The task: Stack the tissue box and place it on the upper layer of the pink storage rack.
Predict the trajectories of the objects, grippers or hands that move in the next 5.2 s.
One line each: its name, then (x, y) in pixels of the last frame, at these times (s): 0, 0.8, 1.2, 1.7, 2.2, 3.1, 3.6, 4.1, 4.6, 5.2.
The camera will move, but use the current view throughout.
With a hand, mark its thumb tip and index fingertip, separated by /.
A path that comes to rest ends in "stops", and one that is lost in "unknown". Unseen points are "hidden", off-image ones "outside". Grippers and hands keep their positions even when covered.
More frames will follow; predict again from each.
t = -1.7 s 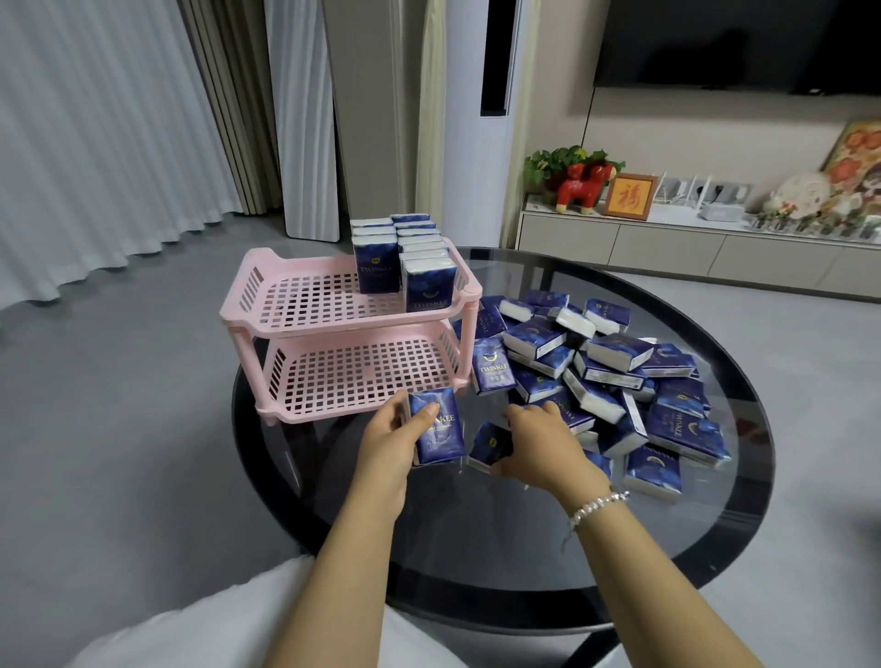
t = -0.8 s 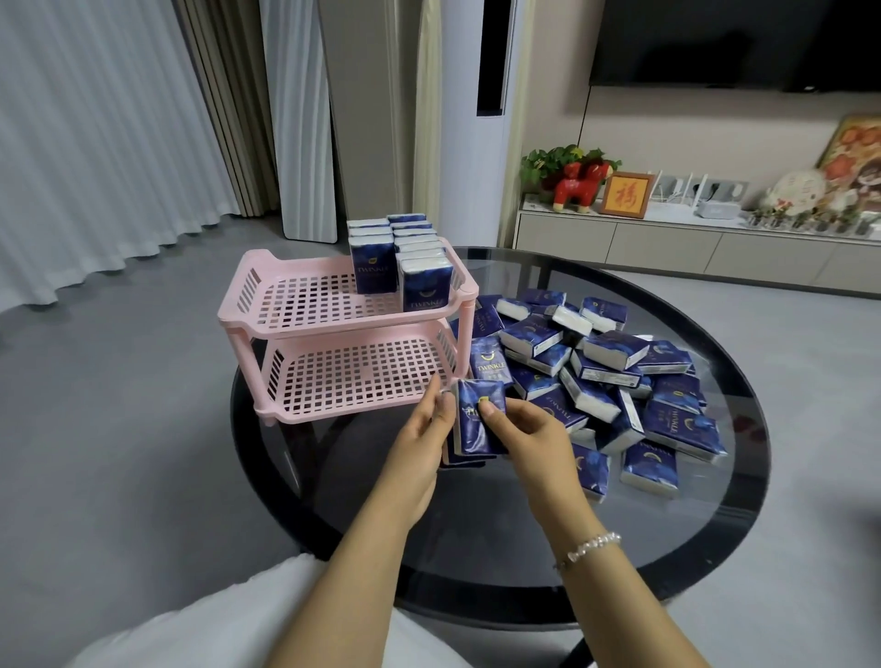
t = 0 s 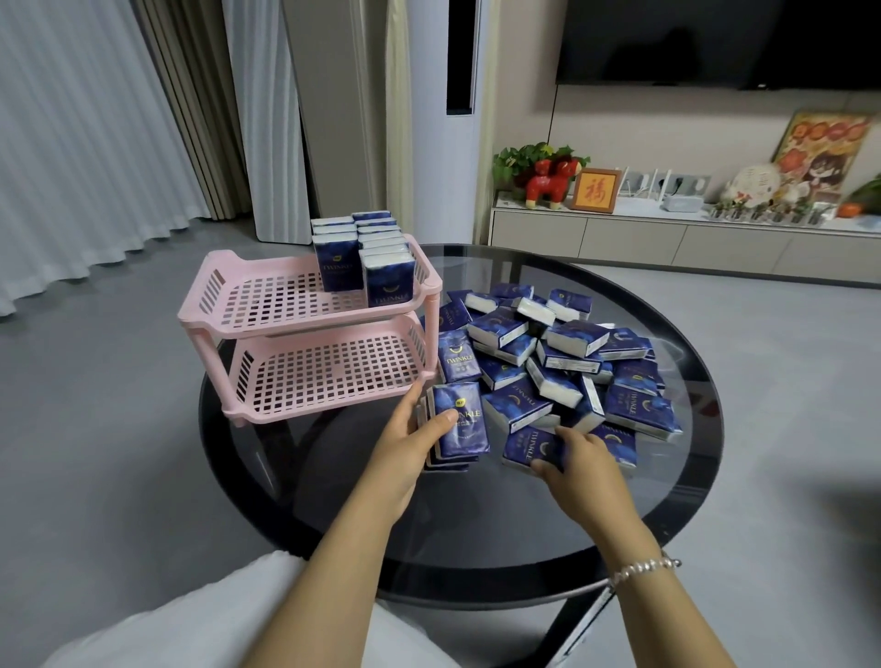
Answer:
small stack of blue tissue packs: (443, 443) (425, 443) (428, 440) (425, 419) (424, 419) (359, 301) (314, 226) (335, 237) stops
blue tissue pack: (460, 419) (444, 430) (440, 441) (423, 443) (433, 443) (363, 317) (312, 232) (333, 246) (335, 253) hidden
blue tissue pack: (534, 448) (512, 442) (462, 443) (439, 473) (442, 477) (374, 366) (322, 279) (344, 286) (347, 290) (355, 292)
left hand: (456, 417)/(433, 376) (451, 423)/(423, 377) (473, 454)/(436, 386) (441, 496)/(387, 388) (432, 477)/(390, 405) (362, 366)/(338, 277) (300, 260)/(295, 206) (330, 273)/(317, 225) (349, 254)/(327, 227) (327, 246)/(326, 224)
right hand: (531, 458)/(557, 425) (522, 417)/(506, 391) (455, 418)/(455, 383) (447, 489)/(431, 394) (451, 497)/(426, 403) (387, 366)/(374, 287) (316, 261)/(330, 223) (336, 272)/(350, 220) (338, 265)/(341, 240) (343, 245)/(338, 231)

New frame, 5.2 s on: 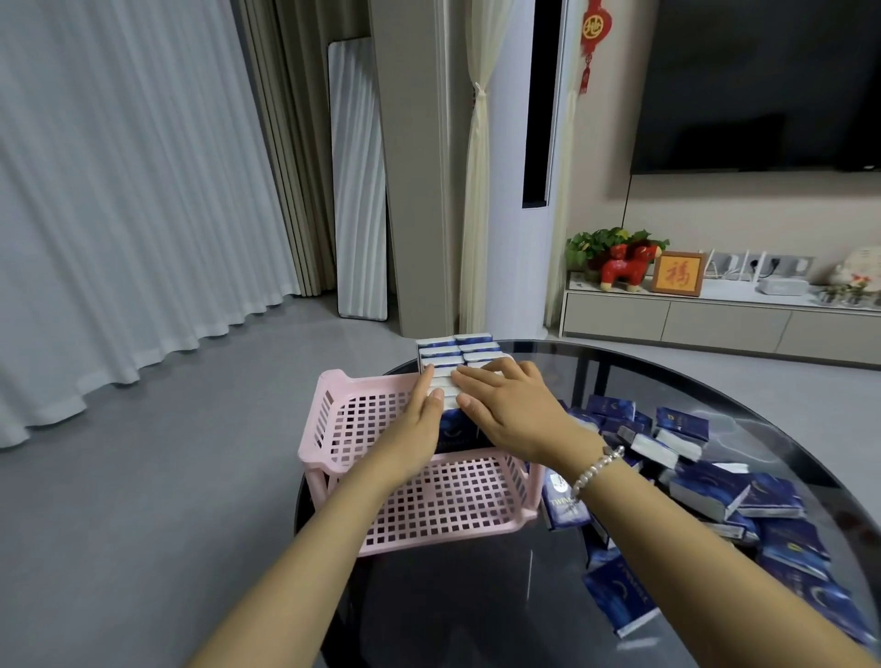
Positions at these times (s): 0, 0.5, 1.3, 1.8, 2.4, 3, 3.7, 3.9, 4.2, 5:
blue tissue pack: (622, 594) (622, 594) (624, 609) (607, 581) (594, 594) (577, 606) (606, 642) (588, 636) (531, 578) (517, 574)
blue tissue pack: (683, 555) (683, 555) (683, 555) (683, 555) (671, 552) (670, 589) (597, 595) (597, 593) (544, 560) (532, 560)
left hand: (439, 386)/(435, 358) (506, 438)/(514, 419) (609, 596)/(603, 572) (586, 575)/(565, 538) (574, 560)/(572, 549) (567, 555)/(575, 572) (583, 561)/(606, 558) (593, 582)/(601, 555) (538, 554)/(538, 533) (523, 553)/(525, 530)
right hand: (459, 392)/(448, 367) (566, 450)/(550, 430) (645, 621)/(646, 590) (651, 595)/(665, 604) (641, 552)/(676, 544) (669, 621)/(681, 574) (618, 579)/(605, 540) (603, 561)/(580, 530) (578, 512)/(581, 483) (564, 493)/(570, 472)

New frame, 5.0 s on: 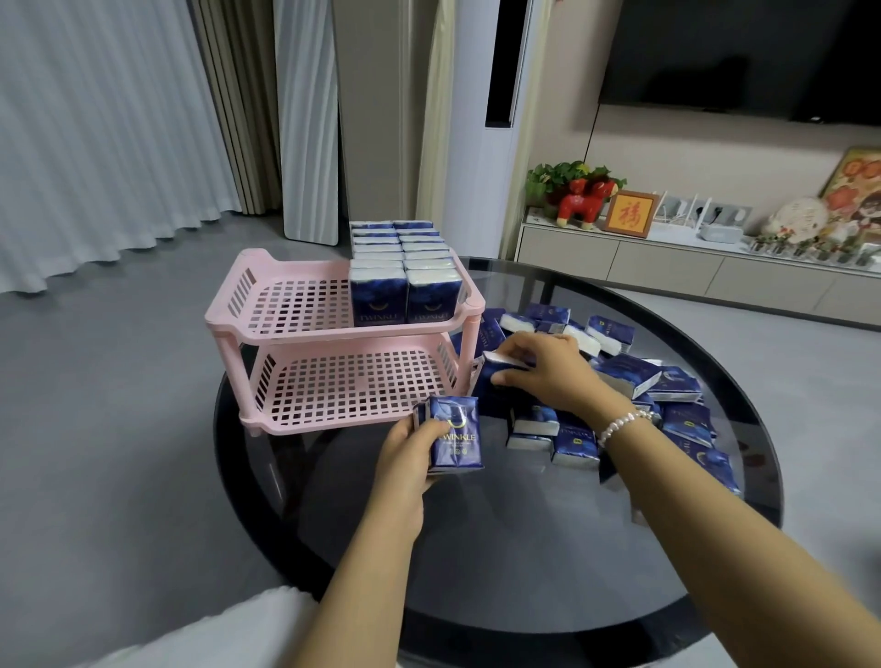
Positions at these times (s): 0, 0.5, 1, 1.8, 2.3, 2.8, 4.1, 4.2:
blue tissue pack: (438, 441) (463, 446) (431, 445) (290, 232) (298, 254) (331, 233) (331, 228) (329, 226)
blue tissue pack: (454, 432) (467, 432) (433, 429) (289, 241) (295, 260) (328, 238) stops
blue tissue pack: (498, 375) (497, 408) (434, 403) (293, 276) (295, 298) (330, 271) stops
left hand: (446, 425)/(450, 406) (462, 402)/(442, 374) (420, 380)/(407, 348) (286, 281)/(259, 211) (284, 292)/(283, 241) (321, 268)/(312, 213) (318, 247)/(304, 208) (312, 234)/(303, 203)
right hand: (491, 373)/(498, 356) (487, 376)/(481, 371) (443, 378)/(432, 353) (299, 274)/(292, 208) (295, 280)/(296, 244) (328, 256)/(331, 217) (334, 240)/(334, 212) (341, 236)/(339, 215)

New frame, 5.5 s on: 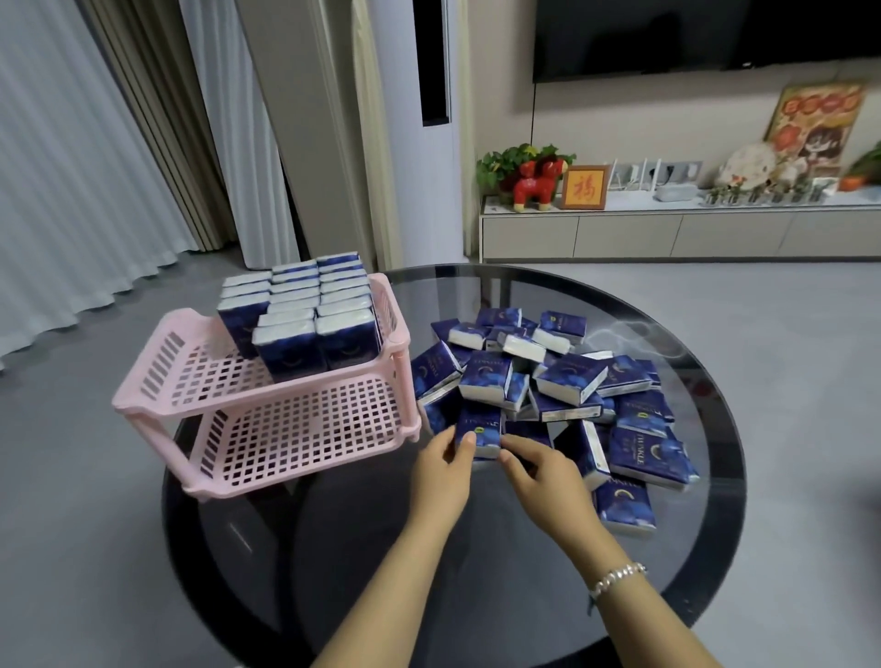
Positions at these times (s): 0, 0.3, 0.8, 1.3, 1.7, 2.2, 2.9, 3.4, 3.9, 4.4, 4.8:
blue tissue pack: (479, 427) (448, 451) (413, 467) (403, 476) (425, 491) (428, 486) (420, 490) (450, 511) (460, 505) (460, 505) (448, 501)
blue tissue pack: (486, 376) (486, 376) (453, 420) (444, 446) (452, 471) (421, 462) (411, 464) (444, 504) (455, 498) (457, 497) (445, 494)
blue tissue pack: hidden hidden (484, 395) (484, 395) (484, 395) (485, 404) (486, 423) (465, 459) (469, 452) (467, 452) (452, 449)
blue tissue pack: (573, 377) (573, 377) (573, 377) (573, 377) (573, 377) (573, 377) (573, 377) (573, 377) (565, 382) (560, 386) (544, 417)
left hand: (471, 430)/(468, 426) (437, 452)/(430, 432) (401, 442)/(399, 443) (371, 435)/(388, 438) (413, 441)/(436, 447) (424, 448)/(430, 426) (406, 455)/(419, 429) (456, 445)/(462, 432) (451, 452)/(458, 428) (454, 452)/(463, 436) (437, 454)/(441, 429)
right hand: (501, 449)/(499, 430) (489, 468)/(479, 462) (461, 419)/(484, 388) (462, 432)/(468, 417) (470, 420)/(462, 415) (485, 402)/(496, 386) (502, 398)/(517, 385) (460, 421)/(460, 414) (559, 374)/(575, 353) (536, 398)/(577, 343) (535, 401)/(552, 367)

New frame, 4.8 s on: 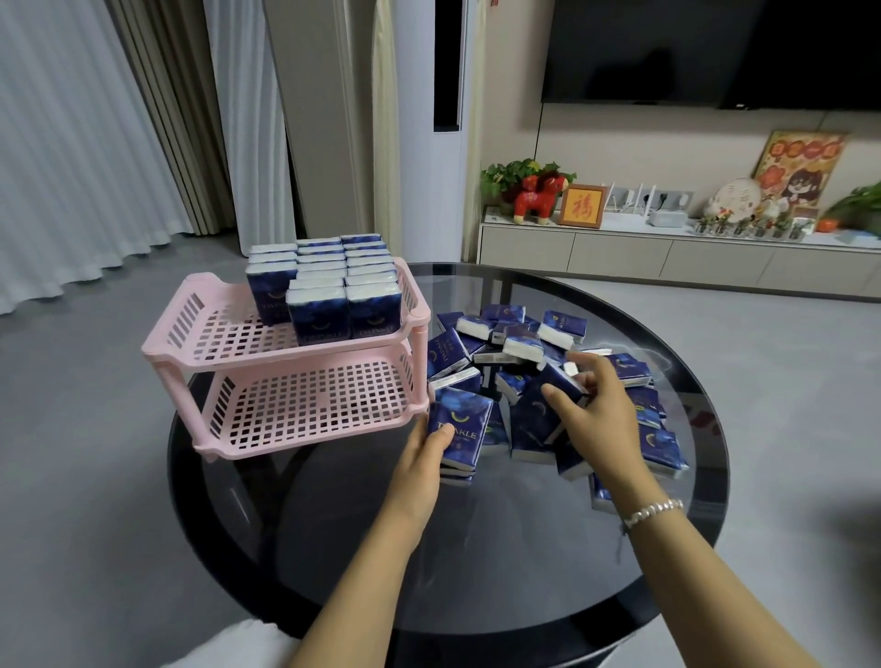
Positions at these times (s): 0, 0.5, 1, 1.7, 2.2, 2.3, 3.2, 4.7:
blue tissue pack: (456, 472) (415, 445) (412, 448) (434, 436) (438, 431) (439, 430) (264, 281) (267, 268)
blue tissue pack: (457, 461) (424, 442) (425, 449) (445, 455) (448, 447) (447, 445) (270, 293) (267, 277)
blue tissue pack: (460, 427) (434, 437) (437, 452) (452, 473) (452, 464) (451, 460) (274, 307) (266, 288)
blue tissue pack: (551, 399) (466, 422) (458, 468) (461, 512) (458, 503) (458, 500) (274, 365) (271, 320)
left hand: (448, 428)/(452, 405) (431, 437)/(396, 404) (449, 476)/(414, 412) (456, 523)/(401, 435) (449, 502)/(426, 430) (450, 498)/(428, 426) (263, 373)/(249, 283) (271, 278)/(251, 251)
right hand: (545, 383)/(562, 353) (485, 418)/(495, 435) (455, 479)/(441, 422) (468, 532)/(451, 417) (464, 514)/(449, 421) (469, 509)/(448, 429) (277, 357)/(276, 280) (277, 272)/(279, 255)

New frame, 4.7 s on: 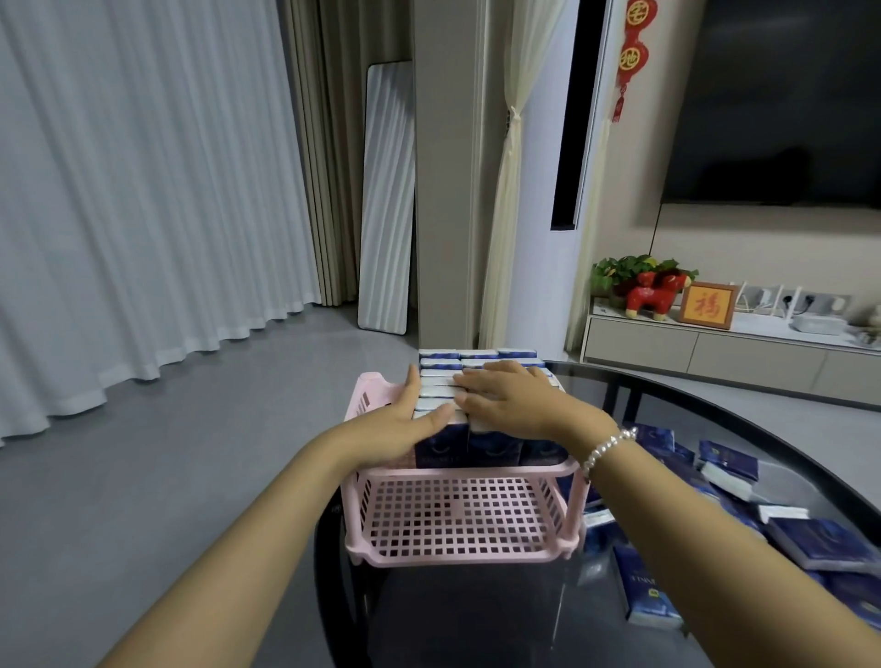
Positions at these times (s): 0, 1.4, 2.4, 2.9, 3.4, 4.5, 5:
blue tissue pack: hidden (653, 586) (612, 603) (612, 634) outside (609, 640) (612, 639)
blue tissue pack: (758, 584) (758, 584) (741, 583) (686, 624) (651, 644) (608, 602) (610, 601)
blue tissue pack: (719, 611) (719, 611) (719, 611) (719, 611) (719, 611) (682, 665) (703, 623)
left hand: (450, 400)/(424, 365) (646, 598)/(616, 556) (603, 571)/(589, 551) (597, 561)/(617, 581) (657, 628)/(666, 607) (612, 585)/(612, 568) (609, 577)/(597, 535)
right hand: (455, 394)/(449, 371) (710, 632)/(690, 587) (734, 592)/(772, 559) (711, 652)/(692, 592) (673, 628)/(661, 597) (665, 643)/(662, 604) (710, 609)/(696, 587)

